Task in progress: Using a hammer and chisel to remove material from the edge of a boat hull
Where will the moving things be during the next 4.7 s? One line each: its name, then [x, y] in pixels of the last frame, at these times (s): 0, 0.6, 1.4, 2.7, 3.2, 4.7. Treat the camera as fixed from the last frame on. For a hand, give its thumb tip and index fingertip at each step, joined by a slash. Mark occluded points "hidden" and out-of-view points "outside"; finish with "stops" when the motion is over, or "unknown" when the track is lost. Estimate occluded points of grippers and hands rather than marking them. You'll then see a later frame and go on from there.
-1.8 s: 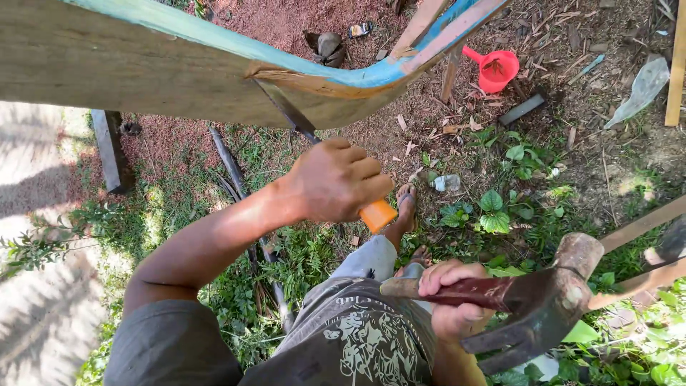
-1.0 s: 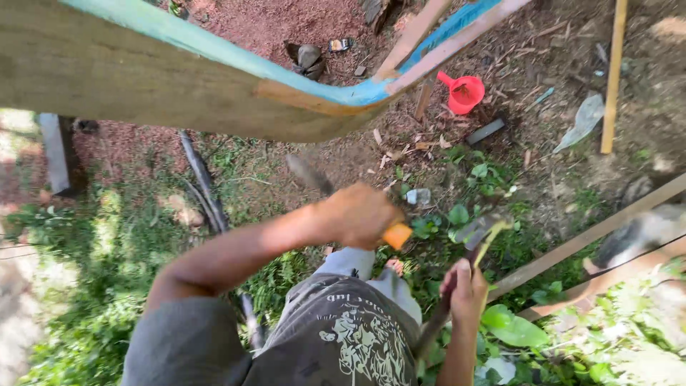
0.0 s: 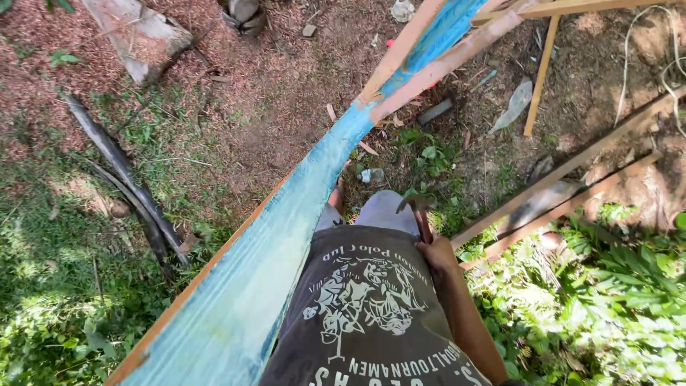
claw hammer with dark red wooden handle: [424, 231] [478, 224] [523, 143] [552, 220] [548, 220] [490, 190]
chisel with orange handle: [306, 262] [313, 267] [414, 298] [507, 176] [511, 183] [488, 152]
left hand: [294, 260]/[293, 251] [336, 286]/[328, 270] [423, 298]/[414, 294] [471, 162]/[484, 169] [464, 170]/[485, 174] [455, 144]/[468, 146]
right hand: [415, 247]/[421, 246] [457, 215]/[459, 214] [523, 164]/[526, 154] [552, 230]/[529, 218] [541, 230]/[527, 222] [472, 207]/[479, 208]

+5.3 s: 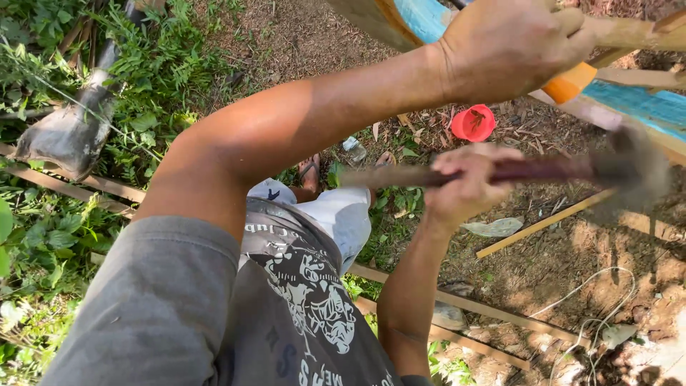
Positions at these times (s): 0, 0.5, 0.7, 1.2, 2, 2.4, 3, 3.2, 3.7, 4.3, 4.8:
claw hammer with dark red wooden handle: [525, 170] [522, 161] [486, 178] [506, 182] [546, 214] [543, 179] [555, 157] [532, 149] [517, 164] [496, 189] [533, 215]
chisel with orange handle: [566, 81] [556, 70] [465, 137] [576, 111] [586, 119] [610, 90] [627, 44] [613, 65] [585, 62] [440, 192] [548, 126]
left hand: [551, 38]/[558, 48] [543, 37]/[549, 41] [480, 91]/[474, 90] [595, 47]/[567, 57] [585, 57]/[576, 65] [600, 31]/[599, 39] outside/[600, 3] [604, 4]/[594, 14] [576, 8]/[570, 16] [441, 151]/[436, 154] [546, 73]/[539, 76]
right hand: [474, 153]/[483, 165] [459, 148]/[469, 157] [440, 170]/[450, 177] [459, 179]/[467, 184] [487, 188]/[500, 197] [475, 153]/[485, 162] [496, 145]/[508, 156] [499, 148]/[526, 138] [472, 152]/[481, 161] [442, 193]/[447, 190] [476, 203]/[488, 210]

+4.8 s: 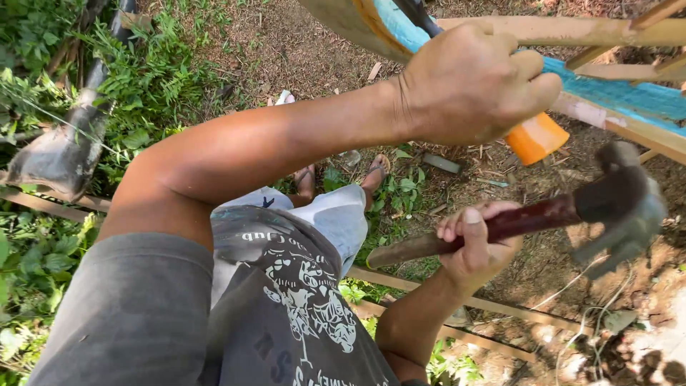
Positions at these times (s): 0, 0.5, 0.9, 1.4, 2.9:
claw hammer with dark red wooden handle: [525, 220] [554, 215] [557, 204] [545, 189] [498, 194]
chisel with orange handle: [533, 136] [556, 112] [559, 88] [547, 78] [533, 106]
left hand: [528, 87]/[522, 90] [543, 61]/[541, 71] [536, 41]/[545, 53] [535, 43]/[530, 43] [508, 60]/[514, 72]
right hand: [470, 210]/[482, 217] [481, 183]/[494, 195] [494, 174]/[510, 183] [489, 166]/[501, 178] [463, 170]/[472, 180]

